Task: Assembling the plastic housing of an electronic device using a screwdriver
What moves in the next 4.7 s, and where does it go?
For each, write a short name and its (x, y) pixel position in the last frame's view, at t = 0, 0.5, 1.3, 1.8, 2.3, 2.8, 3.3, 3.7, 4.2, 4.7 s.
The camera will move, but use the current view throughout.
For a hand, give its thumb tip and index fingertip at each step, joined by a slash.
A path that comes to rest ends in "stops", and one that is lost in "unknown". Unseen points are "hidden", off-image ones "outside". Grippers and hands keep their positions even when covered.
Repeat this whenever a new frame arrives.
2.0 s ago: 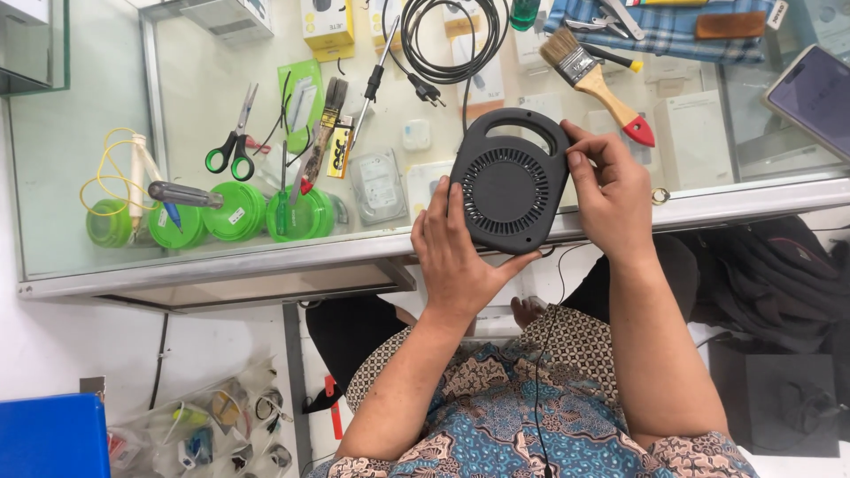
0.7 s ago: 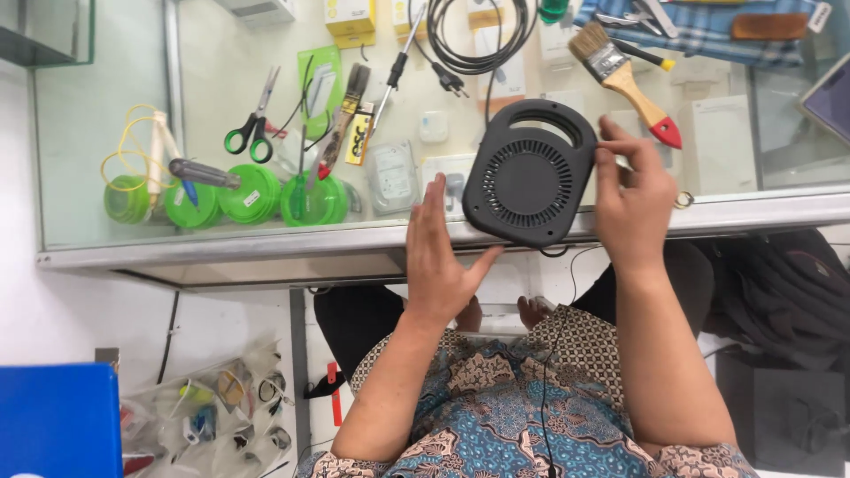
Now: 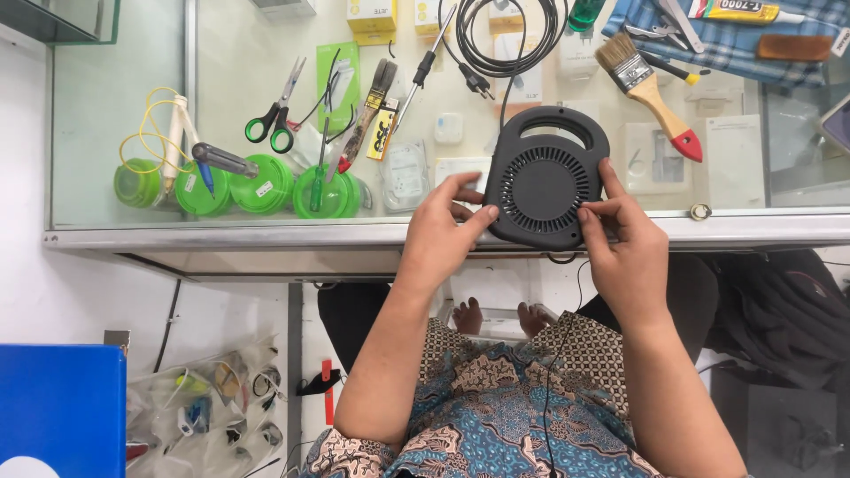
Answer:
green-handled screwdriver: (319, 173) (319, 173) (319, 173) (319, 173) (319, 173) (319, 173) (319, 173) (319, 173) (316, 180) (307, 188)
left hand: (497, 211)/(479, 176) (490, 211)/(471, 162) (483, 209)/(467, 166) (485, 209)/(467, 167) (486, 210)/(470, 168) (487, 212)/(471, 169) (486, 210)/(472, 175) (478, 204)/(472, 176) (322, 197)/(296, 180) (294, 206)/(282, 203)
right hand: (587, 214)/(587, 210) (576, 200)/(577, 194) (502, 220)/(493, 221) (504, 217)/(494, 220) (504, 235)/(495, 218) (501, 235)/(493, 222) (495, 225)/(496, 225) (497, 231)/(493, 220) (497, 231)/(496, 225) (503, 228)/(500, 222)

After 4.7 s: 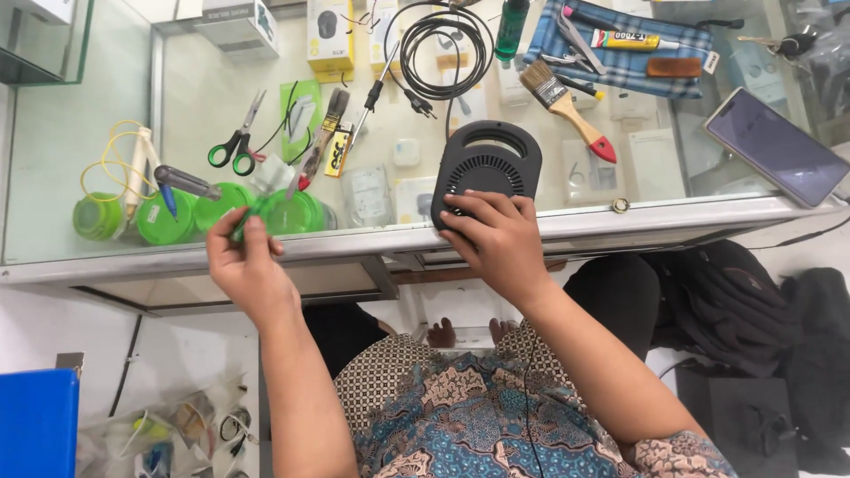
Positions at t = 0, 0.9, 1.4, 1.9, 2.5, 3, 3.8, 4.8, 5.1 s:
green-handled screwdriver: (266, 203) (402, 184) (420, 183) (427, 191) (436, 201) (440, 183) hidden (349, 206) (354, 221)
left hand: (252, 219)/(241, 217) (409, 177)/(396, 169) (429, 184)/(422, 168) (436, 189)/(455, 169) (446, 197)/(453, 178) (428, 174)/(456, 157) (458, 188)/(449, 180) (319, 181)/(346, 187) (323, 187)/(351, 197)
right hand: (446, 226)/(443, 220) (449, 230)/(434, 203) (450, 231)/(434, 202) (449, 219)/(432, 194) (430, 218)/(437, 207) (448, 215)/(446, 217) (426, 209)/(442, 214) (532, 186)/(527, 182) (533, 179)/(528, 169)

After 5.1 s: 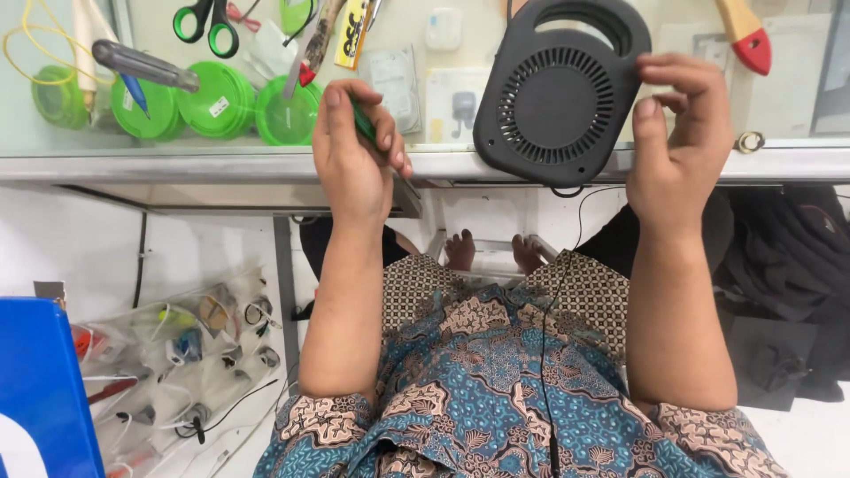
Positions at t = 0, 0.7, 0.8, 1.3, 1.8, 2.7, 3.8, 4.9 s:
black plastic fan housing: (560, 90) (563, 86) (558, 86) (567, 78) (567, 82) (546, 114) outside outside
green-handled screwdriver: (376, 141) (470, 138) (471, 138) hidden hidden (442, 105) (426, 156) (520, 143)
left hand: (333, 89)/(373, 104) (516, 174)/(476, 78) (522, 177)/(479, 84) (525, 166)/(495, 82) (515, 166)/(497, 110) (481, 95)/(484, 57) (437, 152)/(452, 156) (522, 135)/(537, 135)
right hand: (650, 98)/(646, 79) (625, 134)/(648, 83) (626, 128)/(642, 77) (618, 121)/(646, 66) (638, 68)/(629, 49) (635, 86)/(618, 52) (600, 90)/(619, 82) (606, 88)/(614, 68)

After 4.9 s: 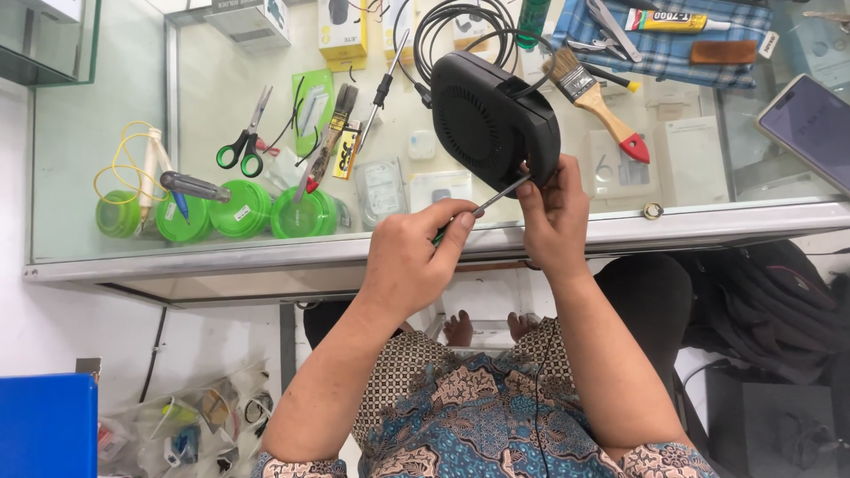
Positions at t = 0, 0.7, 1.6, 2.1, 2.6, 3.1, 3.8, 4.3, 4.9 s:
black plastic fan housing: (493, 123) (486, 121) (467, 130) (458, 140) (463, 137) (467, 132) stops
green-handled screwdriver: (465, 219) (469, 223) (479, 209) (468, 224) (474, 218) (483, 213) (478, 212) stops
left hand: (464, 214)/(477, 213) (458, 213)/(488, 227) (436, 230)/(471, 197) (461, 230)/(476, 242) (467, 225)/(483, 219) (459, 224)/(464, 204) (458, 223)/(460, 202) (470, 214)/(482, 236) (487, 214)/(464, 216)
right hand: (528, 179)/(533, 166) (512, 187)/(523, 168) (492, 196)/(504, 172) (481, 209)/(500, 184) (479, 202)/(503, 192) (479, 198)/(506, 194) (484, 195)/(509, 189) (479, 197)/(507, 189) (486, 190)/(510, 182)

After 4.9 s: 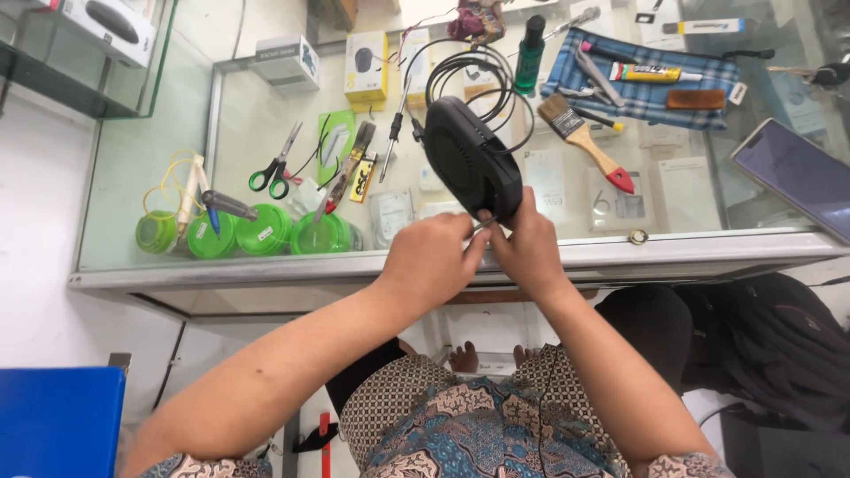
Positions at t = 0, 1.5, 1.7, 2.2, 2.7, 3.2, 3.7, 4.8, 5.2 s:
black plastic fan housing: (471, 161) (471, 155) (471, 154) (463, 158) (432, 185) (441, 191) (452, 191) (489, 144) (487, 145)
green-handled screwdriver: (475, 230) hidden hidden hidden hidden hidden hidden (467, 205) (470, 201)
left hand: (484, 236)/(464, 238) (464, 240)/(472, 228) (466, 230)/(469, 209) (420, 165)/(404, 156) (403, 179)/(405, 154) (412, 181)/(418, 158) (416, 178)/(422, 161) (451, 228)/(463, 212) (454, 216)/(469, 201)
right hand: (485, 216)/(507, 209) (486, 219)/(505, 206) (486, 215)/(505, 202) (470, 218)/(481, 210) (460, 218)/(459, 204) (476, 197)/(478, 201) (520, 175)/(525, 156) (546, 138)/(545, 121) (541, 143)/(546, 122)

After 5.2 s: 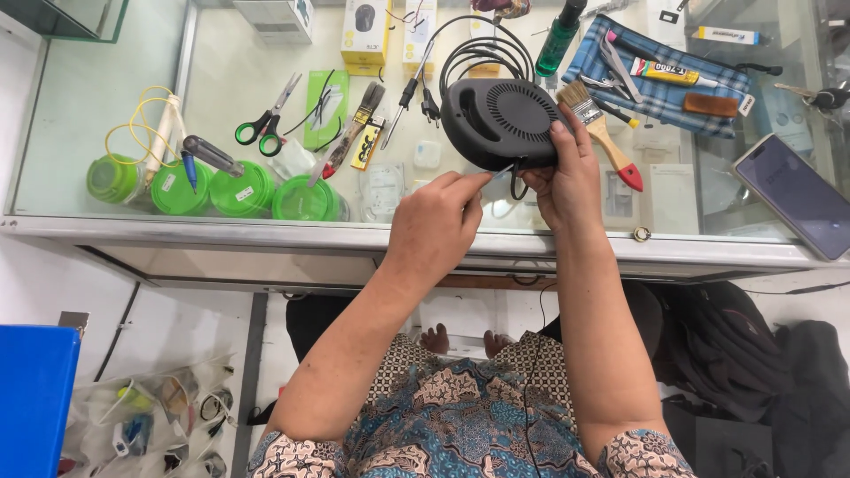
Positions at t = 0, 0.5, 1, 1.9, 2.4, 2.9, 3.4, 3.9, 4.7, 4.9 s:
black plastic fan housing: (502, 123) (502, 121) (524, 106) (533, 104) (524, 109) (510, 125) (511, 122) (511, 124) (504, 133) (506, 134)
green-handled screwdriver: (491, 179) (489, 171) (475, 207) (522, 179) (514, 182) (505, 163) (474, 177) (464, 174) (419, 158) (423, 158)
left hand: (473, 193)/(490, 179) (466, 190)/(485, 176) (465, 231)/(472, 215) (518, 179)/(522, 168) (505, 185)/(509, 173) (502, 168)/(502, 167) (493, 175)/(480, 164) (479, 169)/(481, 177) (454, 156)/(447, 168) (458, 157)/(450, 170)
right hand: (560, 128)/(564, 107) (559, 127)/(565, 106) (577, 128)/(569, 114) (577, 144)/(547, 142) (573, 144)/(543, 146) (565, 153)/(540, 160) (550, 160)/(543, 148) (543, 164)/(539, 167) (563, 185)/(536, 181) (536, 197)/(526, 182)

